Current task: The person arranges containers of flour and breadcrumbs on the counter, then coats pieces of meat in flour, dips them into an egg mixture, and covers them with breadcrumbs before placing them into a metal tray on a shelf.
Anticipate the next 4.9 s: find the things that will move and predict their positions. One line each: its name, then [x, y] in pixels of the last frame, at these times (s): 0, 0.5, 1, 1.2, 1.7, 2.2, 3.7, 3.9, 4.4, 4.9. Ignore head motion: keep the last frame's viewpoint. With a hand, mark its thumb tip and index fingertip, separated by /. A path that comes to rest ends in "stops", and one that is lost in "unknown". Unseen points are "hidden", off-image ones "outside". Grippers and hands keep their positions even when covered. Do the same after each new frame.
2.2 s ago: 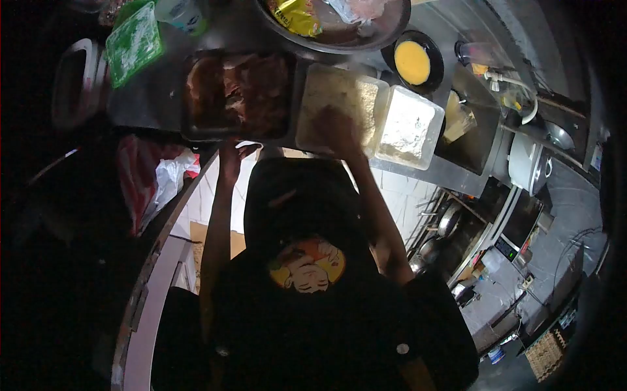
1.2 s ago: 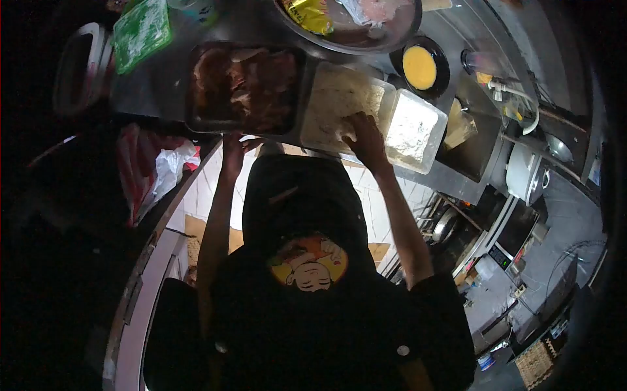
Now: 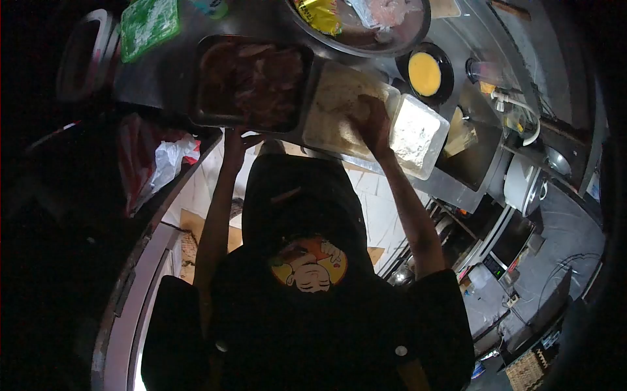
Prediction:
breaded meat slice: [353, 113] [350, 112] [355, 111] [357, 108] [370, 106] [422, 129] hidden hidden hidden [454, 112]
right hand: [351, 117]/[363, 97] [351, 119]/[357, 105] [361, 106]/[362, 97] [369, 102]/[370, 97] [382, 113]/[387, 105] [455, 150]/[460, 141] unknown

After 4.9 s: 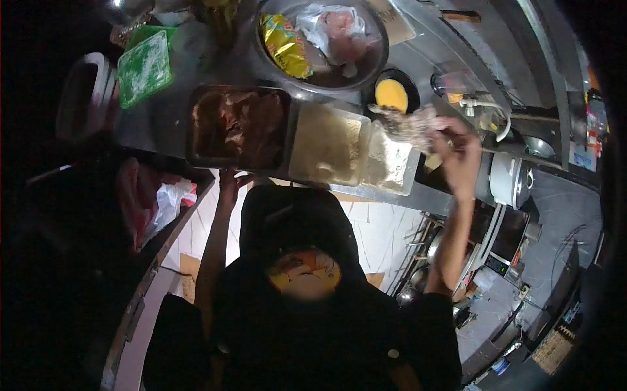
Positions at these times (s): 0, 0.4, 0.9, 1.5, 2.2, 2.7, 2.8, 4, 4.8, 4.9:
breaded meat slice: [407, 126] [323, 150] [322, 144] [321, 146] [321, 145] [342, 141] [349, 141] hidden hidden hidden
left hand: [234, 167]/[236, 157] [235, 165]/[240, 156] [235, 164]/[239, 160] [238, 165]/[240, 157] [236, 164]/[238, 158] [231, 166]/[240, 159] [231, 166]/[240, 160] [237, 152]/[240, 145] [267, 111]/[262, 106] [268, 110]/[263, 104]
right hand: [432, 134]/[434, 123] [324, 168]/[324, 159] [315, 134]/[319, 132] [321, 169]/[321, 166] [317, 169]/[314, 160] [361, 151]/[365, 142] [370, 151]/[374, 141] unknown

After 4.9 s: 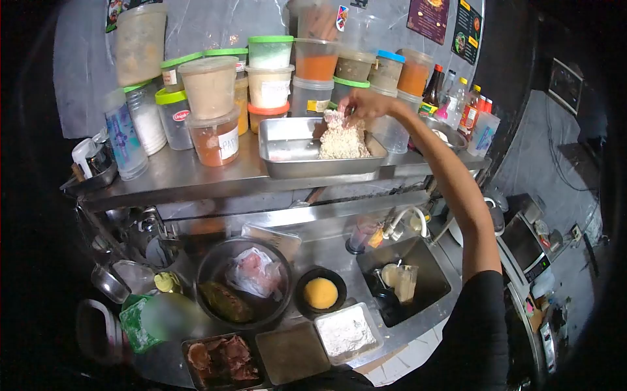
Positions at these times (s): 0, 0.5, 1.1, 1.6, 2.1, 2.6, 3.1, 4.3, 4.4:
raw meat slice: hidden hidden hidden [229, 375] [239, 376] [238, 375] [213, 355] [344, 327] [344, 327]
left hand: [233, 348]/[230, 345] [229, 356]/[225, 351] [234, 385]/[232, 383] [237, 383]/[232, 379] [231, 383]/[226, 378] [233, 384]/[229, 378] [233, 386]/[236, 381] stops
right hand: [348, 128]/[346, 122] [345, 121]/[342, 114] [255, 346]/[247, 342] [228, 366]/[221, 356] [248, 370]/[239, 367] [237, 369]/[234, 366] [229, 358]/[224, 353] [347, 334]/[353, 327] [344, 332]/[350, 326]

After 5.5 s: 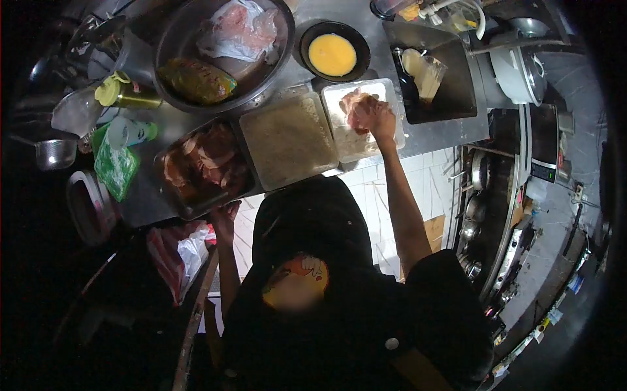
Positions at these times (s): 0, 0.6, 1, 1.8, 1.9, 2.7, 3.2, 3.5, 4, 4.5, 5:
raw meat slice: [359, 110] [377, 110] [354, 120] [356, 118] [355, 116] [357, 115] [361, 112] [362, 117] [360, 113] [357, 114] [356, 118]
right hand: [361, 112]/[375, 103] [396, 110]/[397, 106] [361, 122]/[363, 120] [347, 122]/[347, 113] [347, 124]/[348, 117] [350, 134]/[359, 118] [378, 116]/[379, 110] [384, 112]/[386, 109] [373, 125]/[378, 116] [364, 114]/[362, 115] [353, 94]/[351, 94]

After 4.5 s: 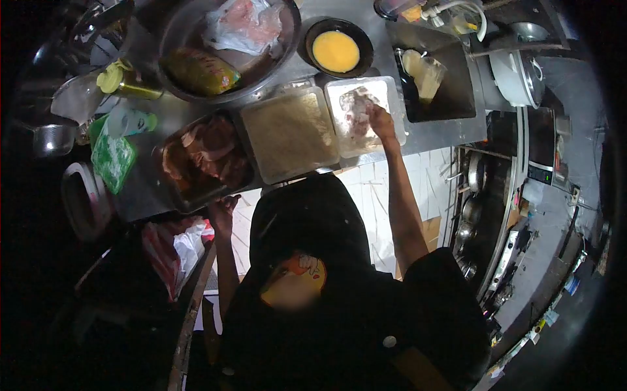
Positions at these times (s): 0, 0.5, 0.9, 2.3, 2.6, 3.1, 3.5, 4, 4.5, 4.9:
right hand: [366, 110]/[364, 112] [356, 91]/[353, 91] [339, 103]/[344, 102] [366, 128]/[369, 122] [352, 100]/[356, 99] [346, 117]/[345, 119] [367, 106]/[366, 114] [348, 131]/[354, 124] [357, 132]/[362, 120] [371, 123]/[371, 116]

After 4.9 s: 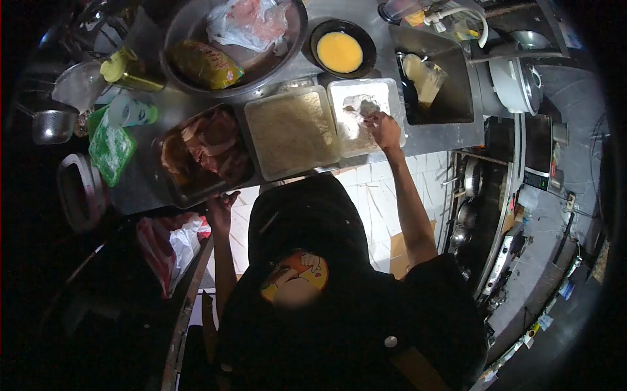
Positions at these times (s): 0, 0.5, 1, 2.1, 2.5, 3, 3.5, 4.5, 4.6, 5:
raw meat slice: [366, 111] [386, 118] [373, 109] [352, 49] [343, 47] [344, 47] [339, 52] [352, 35] [355, 25] [343, 46]
right hand: [372, 123]/[372, 117] [407, 112]/[410, 112] [403, 124]/[407, 124] [368, 46]/[375, 46] [358, 55]/[362, 52] [335, 63]/[335, 54] [347, 43]/[345, 38] [368, 23]/[378, 20] [378, 18]/[386, 14] [363, 35]/[367, 32]

